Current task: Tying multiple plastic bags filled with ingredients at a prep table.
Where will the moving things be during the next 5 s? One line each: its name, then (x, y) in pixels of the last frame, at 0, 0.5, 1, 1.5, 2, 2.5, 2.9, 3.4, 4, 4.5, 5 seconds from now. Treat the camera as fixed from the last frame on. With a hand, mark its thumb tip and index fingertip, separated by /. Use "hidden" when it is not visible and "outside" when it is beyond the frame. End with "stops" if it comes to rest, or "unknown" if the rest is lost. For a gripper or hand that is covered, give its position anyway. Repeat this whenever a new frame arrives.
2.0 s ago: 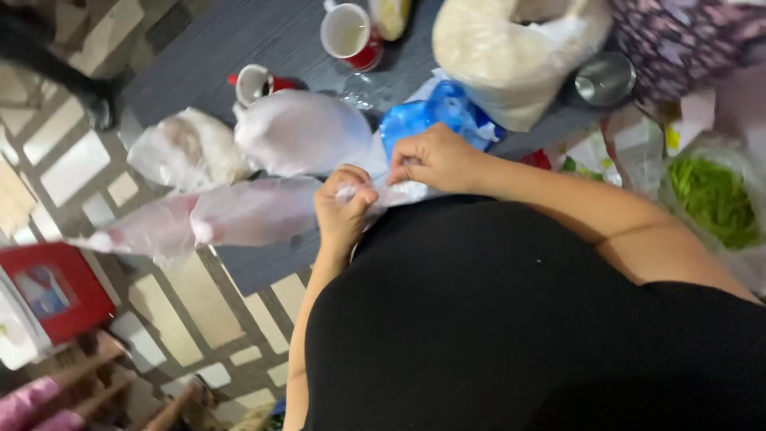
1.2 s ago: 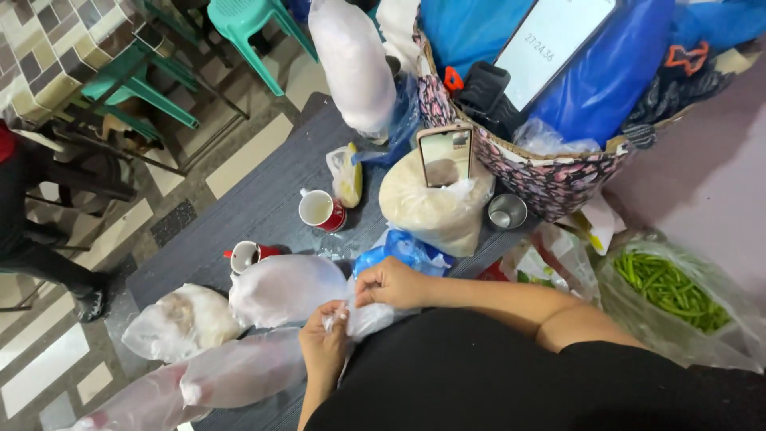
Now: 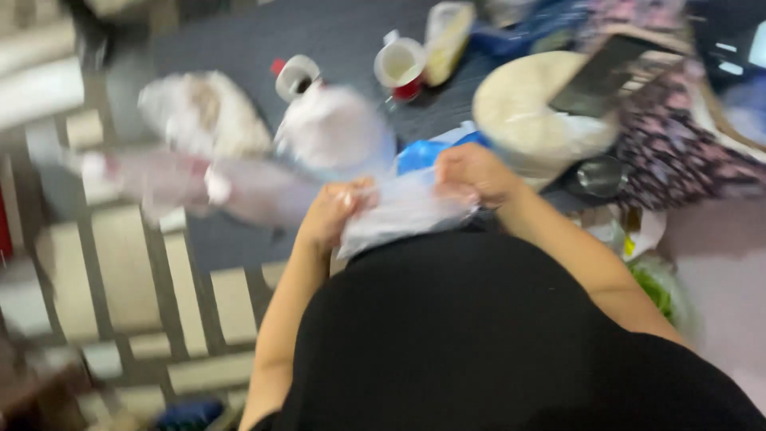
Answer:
bunch of clear plastic bags: (405, 210) (334, 212) (362, 207) (376, 193) (398, 182) (391, 174) (404, 171) (378, 167) (395, 161) (387, 171) (383, 186)
clear plastic bag: hidden (318, 139) (332, 126) (326, 113) stops
left hand: (354, 198)/(361, 213) (290, 160)/(302, 168) (331, 161)/(333, 159) (349, 183)/(357, 181) (408, 184)/(396, 153) (373, 162)/(369, 159) (372, 159)/(369, 153) (372, 164)/(351, 167) (375, 154)/(363, 157) (364, 174)/(368, 170) (336, 140)/(358, 155)
right hand: (437, 172)/(436, 180) (371, 62)/(374, 67) (367, 122)/(365, 132) (401, 160)/(400, 142) (415, 199)/(408, 192) (425, 168)/(418, 167) (439, 128)/(433, 133) (407, 147)/(414, 145) (413, 129)/(428, 156) (392, 141)/(395, 152) (404, 139)/(410, 156)

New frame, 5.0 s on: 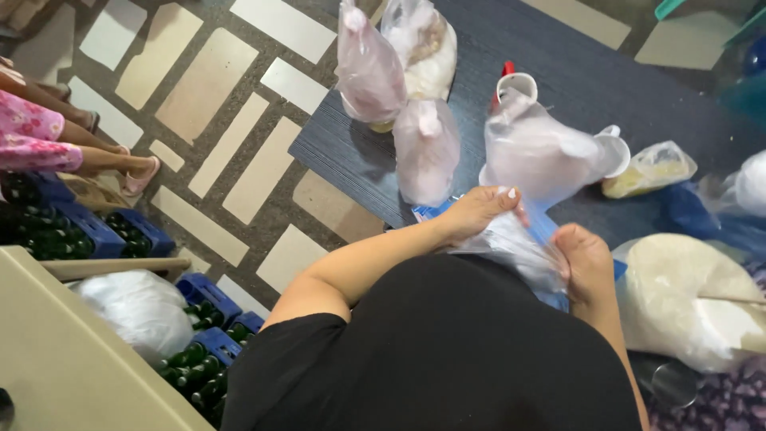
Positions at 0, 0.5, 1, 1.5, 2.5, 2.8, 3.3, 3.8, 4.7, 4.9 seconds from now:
bunch of clear plastic bags: (512, 245) (487, 208) (498, 212) (543, 249) (546, 255) (537, 259) (526, 263) (461, 213) (463, 222) (502, 226)
clear plastic bag: hidden (561, 192) (555, 167) (548, 172) (548, 172) (548, 172) (548, 172) hidden hidden hidden
clear plastic bag: hidden hidden hidden hidden hidden hidden hidden (573, 203) (578, 174) (633, 121)
left hand: (520, 185)/(520, 208) (518, 134)/(518, 149) (497, 165)/(493, 176) (547, 221)/(557, 224) (547, 250)/(528, 236) (538, 222)/(530, 230) (530, 217)/(510, 236) (455, 131)/(470, 129) (453, 192)/(455, 195) (480, 215)/(490, 212)
right hand: (561, 229)/(553, 244) (658, 175)/(640, 185) (587, 199)/(593, 191) (532, 260)/(545, 220) (579, 241)/(575, 244) (563, 246)/(564, 238) (572, 239)/(560, 248) (619, 182)/(615, 191) (541, 223)/(547, 214) (502, 243)/(515, 196)

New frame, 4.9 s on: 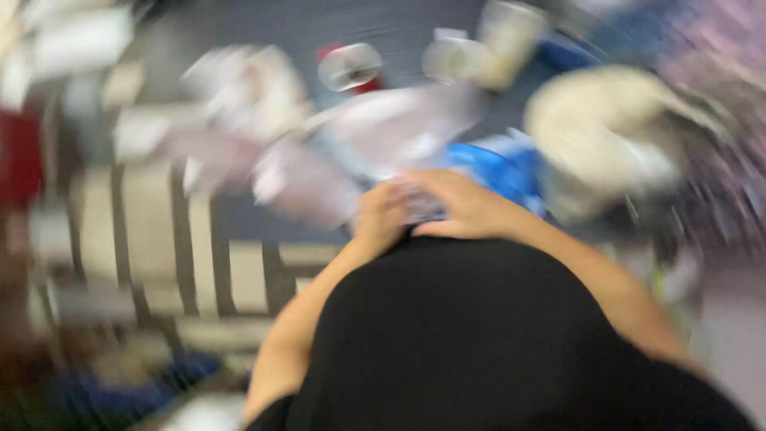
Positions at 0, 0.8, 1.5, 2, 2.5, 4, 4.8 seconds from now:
bunch of clear plastic bags: (419, 206) (433, 170) (456, 175) (454, 176) (459, 170) (440, 165) (470, 149)
clear plastic bag: hidden hidden hidden hidden (495, 104) (480, 126) (497, 137)
left hand: (404, 201)/(410, 192) (443, 176)/(412, 134) (442, 170)/(444, 160) (435, 163)/(438, 165) (408, 140)/(412, 139) (436, 134)/(431, 118) (469, 153)/(469, 140)
right hand: (414, 233)/(401, 182) (451, 178)/(455, 180) (454, 161)/(459, 154) (457, 174)/(470, 173) (509, 103)/(522, 95) (498, 120)/(504, 127) (493, 132)/(498, 123)

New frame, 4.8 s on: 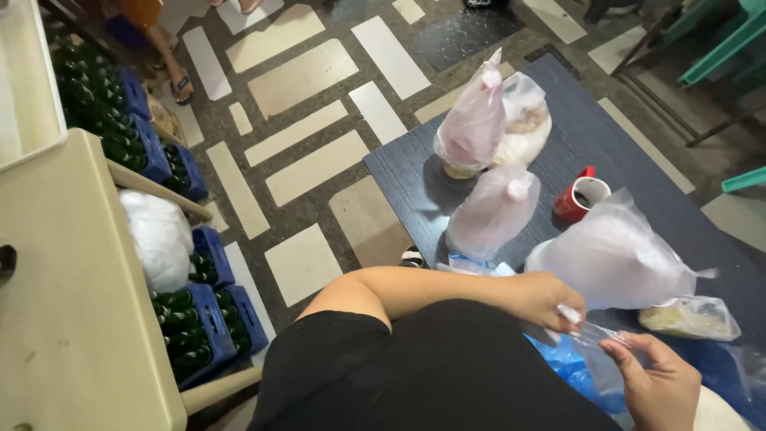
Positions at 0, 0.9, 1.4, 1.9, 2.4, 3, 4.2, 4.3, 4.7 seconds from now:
bunch of clear plastic bags: (574, 329) (518, 299) (531, 295) (555, 297) (562, 307) (569, 323) (511, 307) (527, 281) (498, 310)
clear plastic bag: (604, 347) (602, 320) (608, 331) (618, 320) (608, 326) (602, 341) (598, 321) (594, 284) (549, 269)
left hand: (572, 331)/(579, 323) (555, 293)/(552, 291) (556, 300)/(562, 295) (573, 271)/(563, 275) (576, 293)/(566, 297) (587, 305)/(582, 309) (533, 248)/(524, 251) (561, 219)/(560, 225) (515, 250)/(516, 251)
right hand: (608, 342)/(616, 340) (637, 343)/(631, 338) (639, 356)/(643, 360) (649, 334)/(628, 344) (595, 334)/(630, 297) (593, 344)/(614, 309) (675, 350)/(665, 356) (673, 304)/(672, 307) (584, 292)/(583, 287)

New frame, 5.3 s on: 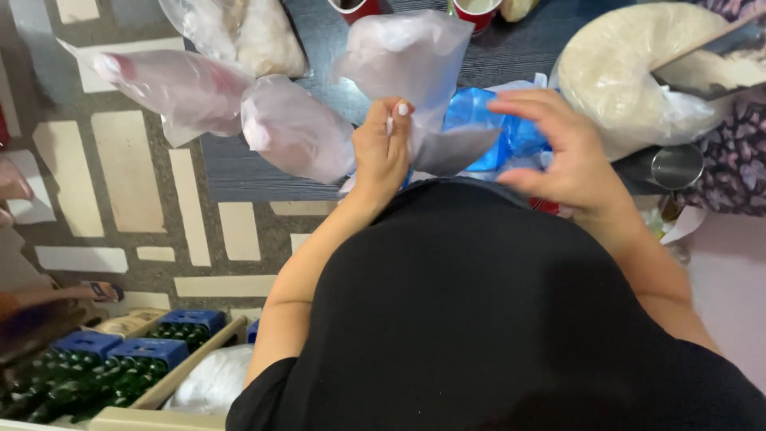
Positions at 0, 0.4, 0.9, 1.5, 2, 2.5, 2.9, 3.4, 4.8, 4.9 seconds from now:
bunch of clear plastic bags: (445, 146) (444, 140) (459, 149) (459, 156) (430, 168) (438, 156) (444, 154) (426, 164) (414, 160) (430, 160)
left hand: (400, 109)/(408, 110) (422, 130)/(417, 97) (424, 118)/(422, 133) (431, 126)/(429, 129) (392, 118)/(401, 141) (421, 128)/(416, 139) (423, 125)/(423, 116) (383, 115)/(386, 135) (374, 130)/(383, 137) (392, 121)/(405, 133)
right hand: (492, 180)/(493, 104) (472, 127)/(476, 126) (463, 142)/(475, 137) (467, 114)/(467, 124) (460, 150)/(454, 148) (429, 145)/(431, 133) (445, 137)/(448, 126) (441, 123)/(442, 133) (477, 95)/(477, 80) (462, 134)/(452, 101)

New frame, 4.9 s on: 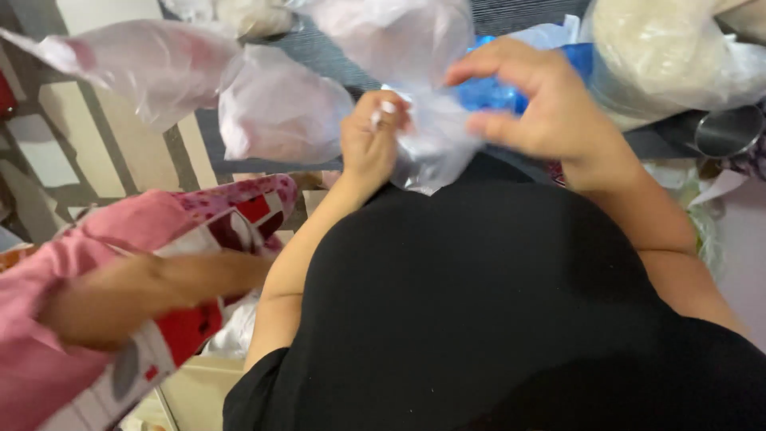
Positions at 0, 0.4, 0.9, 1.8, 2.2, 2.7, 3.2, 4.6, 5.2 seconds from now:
bunch of clear plastic bags: (431, 141) (448, 146) (456, 140) (452, 112) (447, 112) (442, 116) (447, 123) (454, 127) (420, 106)
left hand: (386, 100)/(403, 109) (377, 115)/(399, 100) (414, 119)/(408, 108) (417, 87)/(417, 93) (417, 86)/(418, 95) (412, 79)/(411, 103) (438, 98)/(440, 91) (383, 85)/(402, 94) (310, 58)/(310, 60)
right hand: (463, 122)/(451, 81) (450, 131)/(457, 125) (473, 87)/(471, 77) (495, 54)/(490, 89) (487, 64)/(482, 75) (476, 51)/(463, 56) (500, 32)/(483, 40) (500, 69)/(494, 83) outside

